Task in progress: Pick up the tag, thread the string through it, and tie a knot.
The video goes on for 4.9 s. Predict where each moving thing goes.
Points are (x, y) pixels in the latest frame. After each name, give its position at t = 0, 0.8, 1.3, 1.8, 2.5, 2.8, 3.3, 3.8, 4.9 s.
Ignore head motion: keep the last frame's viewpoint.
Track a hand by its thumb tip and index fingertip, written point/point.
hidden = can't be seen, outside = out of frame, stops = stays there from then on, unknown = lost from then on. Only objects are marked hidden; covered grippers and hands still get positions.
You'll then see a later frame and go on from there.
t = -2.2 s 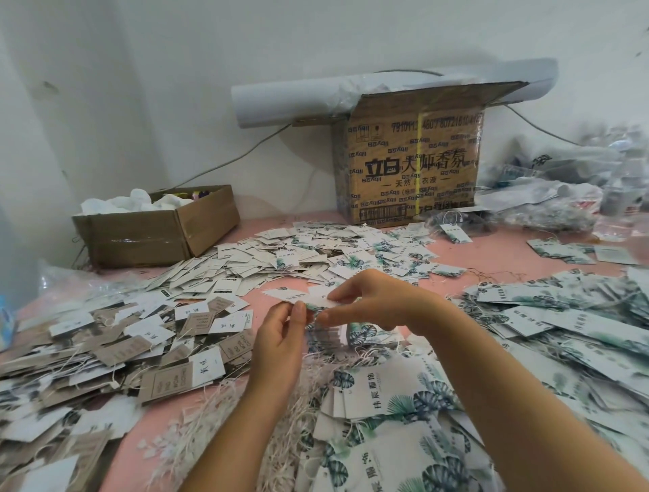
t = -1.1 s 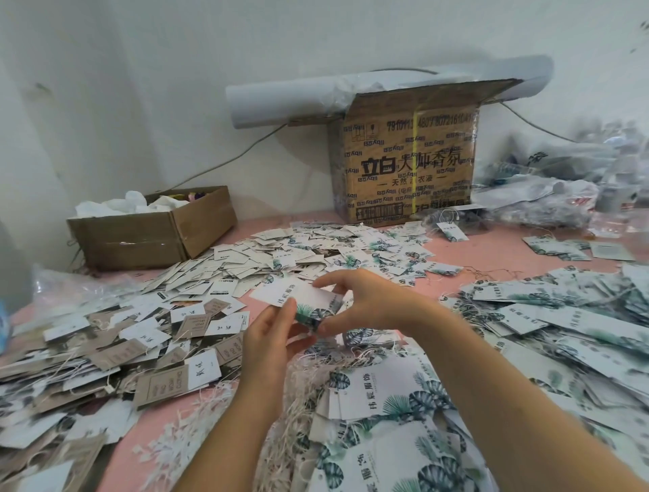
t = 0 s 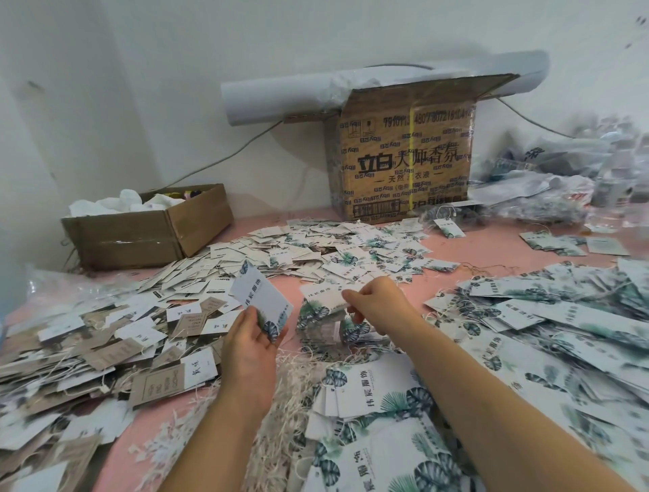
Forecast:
white leaf-print tag: (261, 299) (282, 311) (285, 313) (303, 315) (326, 325) (325, 324) (327, 324) (316, 318) hidden
white leaf-print tag: hidden (361, 305) (369, 297) (314, 280) (318, 305) (318, 307) (321, 301) (312, 301) (322, 312)
left hand: (251, 306)/(265, 296) (271, 316)/(284, 310) (277, 313)/(285, 313) (296, 308)/(302, 331) (316, 316)/(330, 308) (317, 316)/(335, 310) (317, 310)/(333, 303) (310, 306)/(312, 305) (324, 307)/(323, 288)
right hand: (344, 291)/(353, 314) (351, 321)/(384, 321) (384, 294)/(390, 300) (324, 282)/(340, 294) (337, 307)/(313, 288) (340, 312)/(314, 291) (344, 298)/(332, 303) (329, 267)/(329, 275) (319, 264)/(319, 271)

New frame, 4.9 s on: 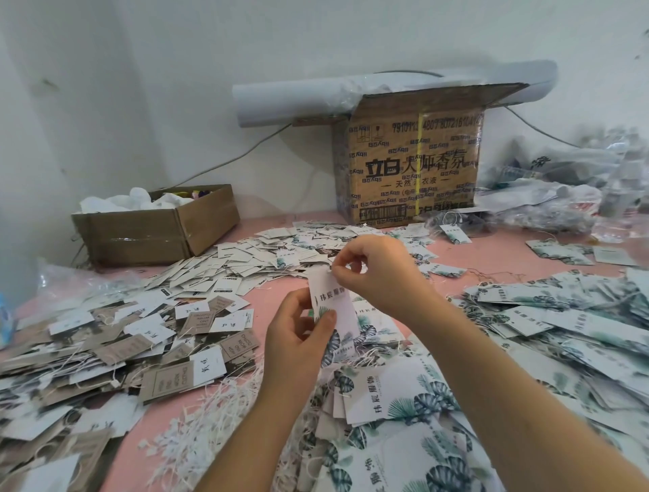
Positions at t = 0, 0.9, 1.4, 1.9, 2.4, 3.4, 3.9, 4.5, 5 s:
white leaf-print tag: (334, 312) (331, 320) (315, 332) (290, 328) (302, 329) (325, 339) (327, 344) (328, 349) (322, 348)
thin white string: (331, 262) (316, 273) (309, 287) (317, 275) (316, 274) (315, 286) stops
left hand: (335, 308)/(336, 289) (301, 287)/(319, 283) (286, 284)/(298, 288) (253, 281)/(262, 281) (297, 283)/(294, 274) (323, 293)/(312, 285) (325, 299)/(316, 291) (324, 300)/(310, 294) (319, 294)/(320, 297)
right hand: (331, 265)/(332, 273) (315, 278)/(315, 284) (312, 288)/(320, 295) (356, 265)/(364, 276) (331, 272)/(331, 270) (315, 289)/(316, 290) (319, 293)/(323, 294) (320, 294)/(318, 297) (315, 291)/(314, 293)

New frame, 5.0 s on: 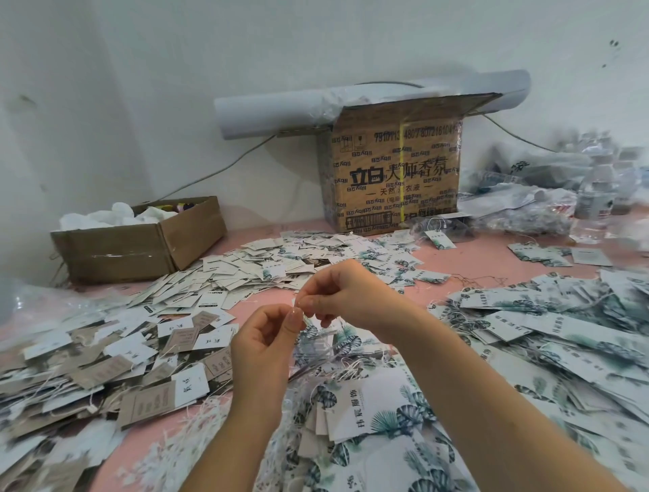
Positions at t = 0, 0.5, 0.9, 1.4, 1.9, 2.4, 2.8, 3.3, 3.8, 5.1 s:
white leaf-print tag: hidden hidden hidden (297, 332) (338, 339) (364, 405) (365, 414) (365, 414) (365, 414) hidden
white leaf-print tag: (303, 363) (302, 364) (311, 332) (298, 316) (338, 325) (363, 391) (364, 400) stops
thin white string: (295, 303) (296, 309) (310, 300) (312, 281) hidden hidden hidden hidden hidden hidden
thin white string: hidden hidden hidden hidden hidden (289, 363) (300, 338) (299, 321) (300, 309) hidden
left hand: (298, 309)/(300, 311) (293, 306)/(298, 312) (330, 333)/(314, 320) (289, 302)/(285, 299) (268, 313)/(274, 318) (293, 366)/(294, 371) (296, 332)/(304, 340) (299, 310)/(303, 325) (285, 297)/(292, 308) (311, 346)/(307, 317)
right hand: (296, 305)/(294, 308) (294, 308)/(289, 309) (312, 265)/(312, 272) (324, 287)/(314, 292) (339, 307)/(335, 312) (336, 365)/(354, 367) (309, 330)/(308, 321) (298, 324)/(297, 340) (317, 304)/(312, 317) (326, 319)/(346, 334)

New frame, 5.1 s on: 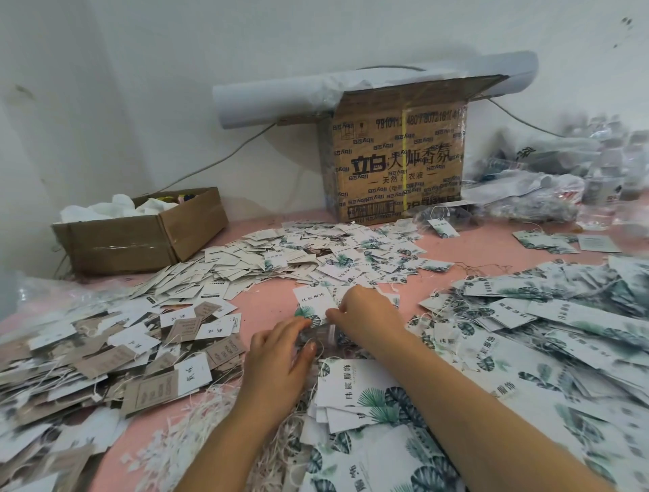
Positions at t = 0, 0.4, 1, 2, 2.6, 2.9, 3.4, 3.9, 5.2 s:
white leaf-print tag: (314, 303) (316, 299) (310, 303) (305, 302) (271, 304) (275, 311) (286, 317) (286, 318) (325, 330)
white leaf-print tag: hidden hidden hidden hidden hidden (354, 308) (354, 313) (325, 262) (311, 318)
left hand: (313, 335)/(309, 306) (313, 336)/(308, 304) (314, 336)/(312, 305) (312, 333)/(306, 303) (269, 304)/(274, 304) (278, 324)/(275, 313) (287, 329)/(280, 314) (284, 309)/(278, 307) (307, 307)/(297, 284)
right hand: (327, 308)/(348, 322) (328, 300)/(339, 311) (324, 318)/(344, 318) (309, 314)/(322, 316) (297, 282)/(298, 285) (346, 307)/(378, 314) (343, 322)/(375, 315) (337, 270)/(352, 285) (312, 269)/(307, 271)

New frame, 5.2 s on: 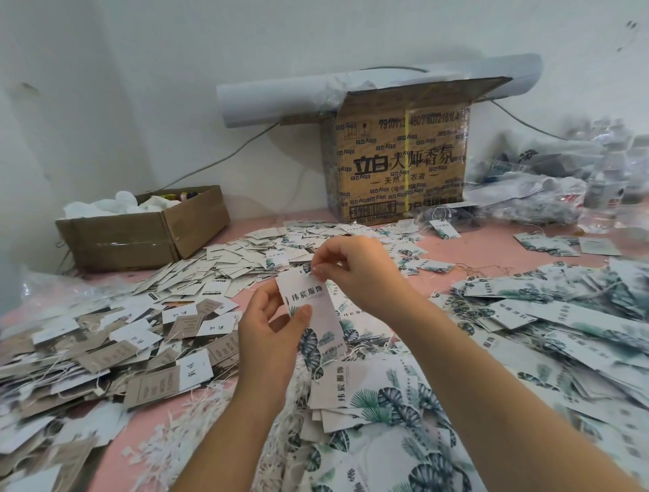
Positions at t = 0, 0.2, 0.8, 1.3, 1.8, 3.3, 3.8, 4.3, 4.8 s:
white leaf-print tag: (312, 315) (314, 316) (309, 311) (308, 314) (301, 329) (299, 328) (294, 351) (297, 344) (299, 356)
thin white string: (310, 272) (309, 270) (307, 266) (305, 271) (286, 286) (296, 292) (293, 295) (303, 289) (297, 283)
left hand: (309, 305)/(298, 282) (311, 303)/(304, 278) (301, 301)/(302, 273) (282, 285)/(300, 269) (285, 287)/(291, 287) (292, 287)/(294, 286) (292, 296)/(293, 284) (293, 305)/(291, 276) (293, 316)/(296, 271)
right hand: (314, 267)/(309, 270) (310, 264)/(309, 267) (308, 263)/(307, 268) (305, 264)/(305, 269) (284, 285)/(286, 293) (294, 292)/(287, 289) (300, 287)/(296, 289) (310, 282)/(295, 284) (308, 298)/(291, 299)

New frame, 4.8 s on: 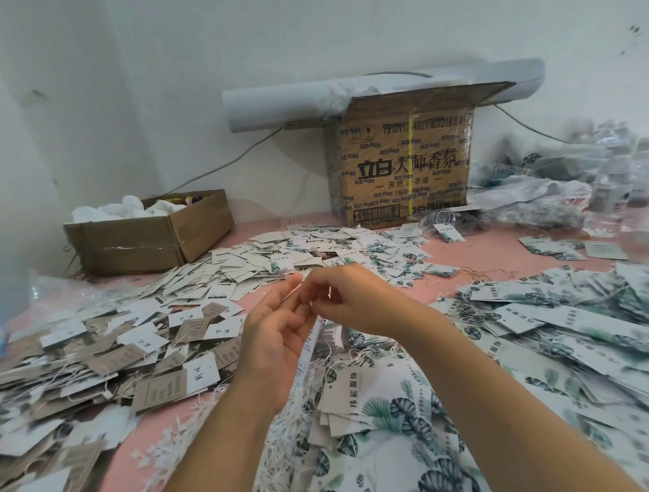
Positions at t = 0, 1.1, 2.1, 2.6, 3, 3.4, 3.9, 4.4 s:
white leaf-print tag: hidden hidden hidden hidden hidden hidden (311, 348) (340, 382)
white leaf-print tag: (306, 360) (303, 361) (300, 360) (302, 359) (310, 320) (304, 323) (312, 325) (351, 368)
left hand: (300, 320)/(303, 275) (310, 298)/(316, 299) (310, 301)/(313, 299) (313, 297)/(316, 291) (333, 320)/(313, 294) (301, 307)/(303, 304) (299, 291)/(303, 287) (316, 325)/(310, 309)
right hand: (315, 302)/(298, 303) (314, 294)/(312, 293) (305, 297)/(308, 295) (304, 293)/(306, 291) (309, 271)/(313, 272) (322, 276)/(308, 281) (308, 281)/(309, 290) (350, 325)/(355, 335)

